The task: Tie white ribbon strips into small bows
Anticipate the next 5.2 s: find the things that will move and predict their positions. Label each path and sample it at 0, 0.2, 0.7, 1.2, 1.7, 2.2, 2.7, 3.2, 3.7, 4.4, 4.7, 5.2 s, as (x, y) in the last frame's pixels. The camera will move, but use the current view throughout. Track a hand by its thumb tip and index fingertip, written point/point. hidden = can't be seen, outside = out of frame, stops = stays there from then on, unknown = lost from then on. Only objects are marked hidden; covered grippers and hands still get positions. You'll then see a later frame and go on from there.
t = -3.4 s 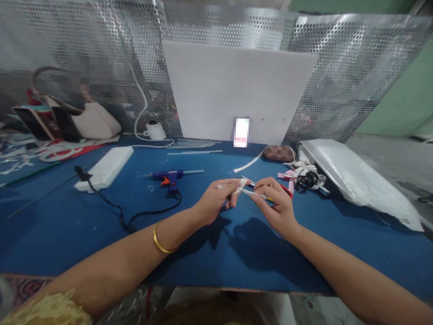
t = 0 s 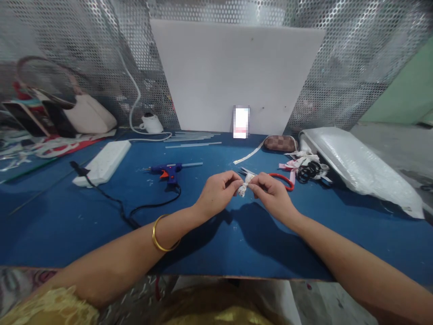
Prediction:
left hand: (242, 182)/(242, 189) (246, 185)/(242, 192) (243, 182)/(239, 191) (243, 181)/(240, 189) (244, 179)/(244, 188) (248, 183)/(249, 187) (248, 196)/(247, 197) (246, 183)/(247, 185) (248, 185)/(249, 188) (247, 190)/(242, 191) (247, 187)/(247, 191) (251, 193)/(246, 191)
right hand: (251, 185)/(252, 192) (252, 187)/(251, 192) (257, 188)/(253, 193) (256, 186)/(251, 190) (258, 184)/(249, 183) (255, 188)/(250, 187) (247, 201)/(238, 197) (255, 187)/(251, 189) (243, 190)/(243, 194) (245, 191)/(245, 188) (249, 188)/(255, 196) (248, 188)/(254, 198)

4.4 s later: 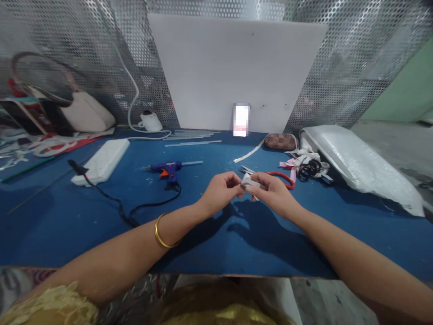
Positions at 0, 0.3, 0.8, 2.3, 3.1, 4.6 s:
left hand: (248, 189)/(243, 189) (248, 186)/(248, 189) (252, 191)/(246, 190) (248, 179)/(240, 191) stops
right hand: (246, 189)/(246, 187) (250, 186)/(256, 194) (249, 186)/(255, 196) (247, 187)/(249, 193) stops

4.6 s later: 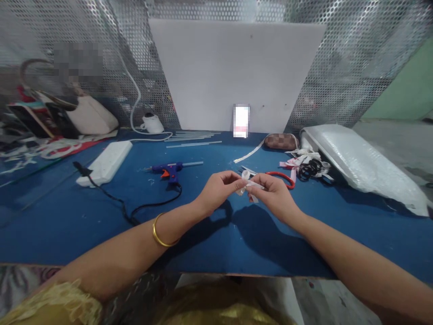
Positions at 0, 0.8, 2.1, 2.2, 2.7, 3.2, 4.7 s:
left hand: (247, 180)/(244, 187) (248, 182)/(242, 191) (251, 189)/(249, 192) (250, 184)/(248, 189) (247, 182)/(245, 186) (246, 184)/(242, 187) (244, 180)/(243, 183)
right hand: (247, 187)/(250, 191) (248, 190)/(249, 193) (253, 182)/(254, 190) (253, 182)/(254, 189) (244, 190)/(250, 201) (246, 194)/(247, 199) (251, 184)/(251, 184)

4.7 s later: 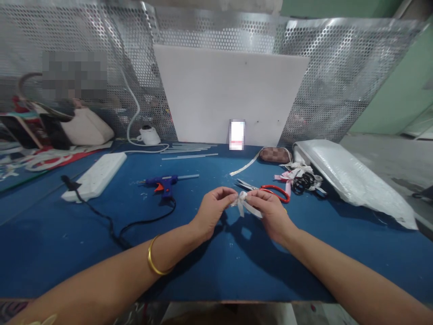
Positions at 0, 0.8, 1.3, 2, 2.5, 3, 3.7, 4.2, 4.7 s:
white ribbon bow: (241, 199) (242, 201) (242, 203) (242, 200) (239, 202) (239, 208) (245, 209) (243, 205) (242, 200)
left hand: (240, 195)/(239, 198) (241, 197)/(241, 199) (241, 200)/(242, 203) (239, 194)/(240, 198) (240, 194)/(237, 199) (242, 196)/(240, 202) (248, 208)/(245, 211) (245, 205)/(242, 208) (241, 196)/(239, 196)
right hand: (247, 199)/(247, 200) (245, 201)/(245, 204) (245, 201)/(243, 206) (248, 198)/(248, 204) (245, 200)/(244, 205) (240, 204)/(244, 211) (246, 203)/(248, 209) (243, 203)/(243, 203) (247, 198)/(247, 202)

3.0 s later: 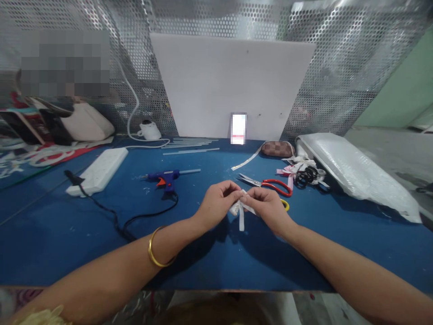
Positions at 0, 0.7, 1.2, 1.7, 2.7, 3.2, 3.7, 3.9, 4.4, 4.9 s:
white ribbon bow: (241, 202) (247, 203) (246, 199) (244, 194) (248, 200) (248, 200) (246, 202) (247, 199) (245, 199) (251, 201)
left hand: (244, 191)/(242, 197) (250, 202)/(247, 205) (248, 199)/(244, 202) (243, 190)/(241, 190) (248, 199)/(245, 201) (248, 198)/(246, 203) (246, 199)/(243, 202) (250, 200)/(243, 204) (250, 200)/(243, 206) (251, 203)/(246, 208)
right hand: (242, 198)/(246, 205) (248, 197)/(250, 204) (245, 197)/(246, 197) (249, 192)/(249, 197) (250, 191)/(250, 196) (250, 188)/(248, 192) (245, 198)/(249, 201) (249, 193)/(254, 197) (244, 197)/(248, 200) (250, 188)/(252, 198)

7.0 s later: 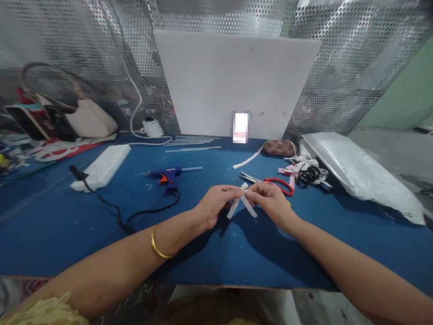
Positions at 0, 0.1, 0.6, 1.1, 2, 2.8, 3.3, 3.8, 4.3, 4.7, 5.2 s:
left hand: (246, 190)/(244, 194) (244, 186)/(245, 193) (248, 193)/(247, 195) (250, 191)/(244, 199) (246, 188)/(236, 195) (250, 192)/(243, 202) (250, 193)/(242, 198) (249, 198)/(244, 199) (248, 202)/(248, 200) (247, 204)/(249, 199) (248, 190)/(246, 193)
right hand: (245, 192)/(249, 198) (247, 191)/(251, 199) (240, 202)/(242, 204) (241, 202)/(244, 209) (251, 208)/(245, 211) (245, 201)/(251, 210) (248, 194)/(251, 205) (250, 196)/(253, 208) (254, 198)/(256, 208) (253, 198)/(251, 206) (247, 192)/(249, 200)

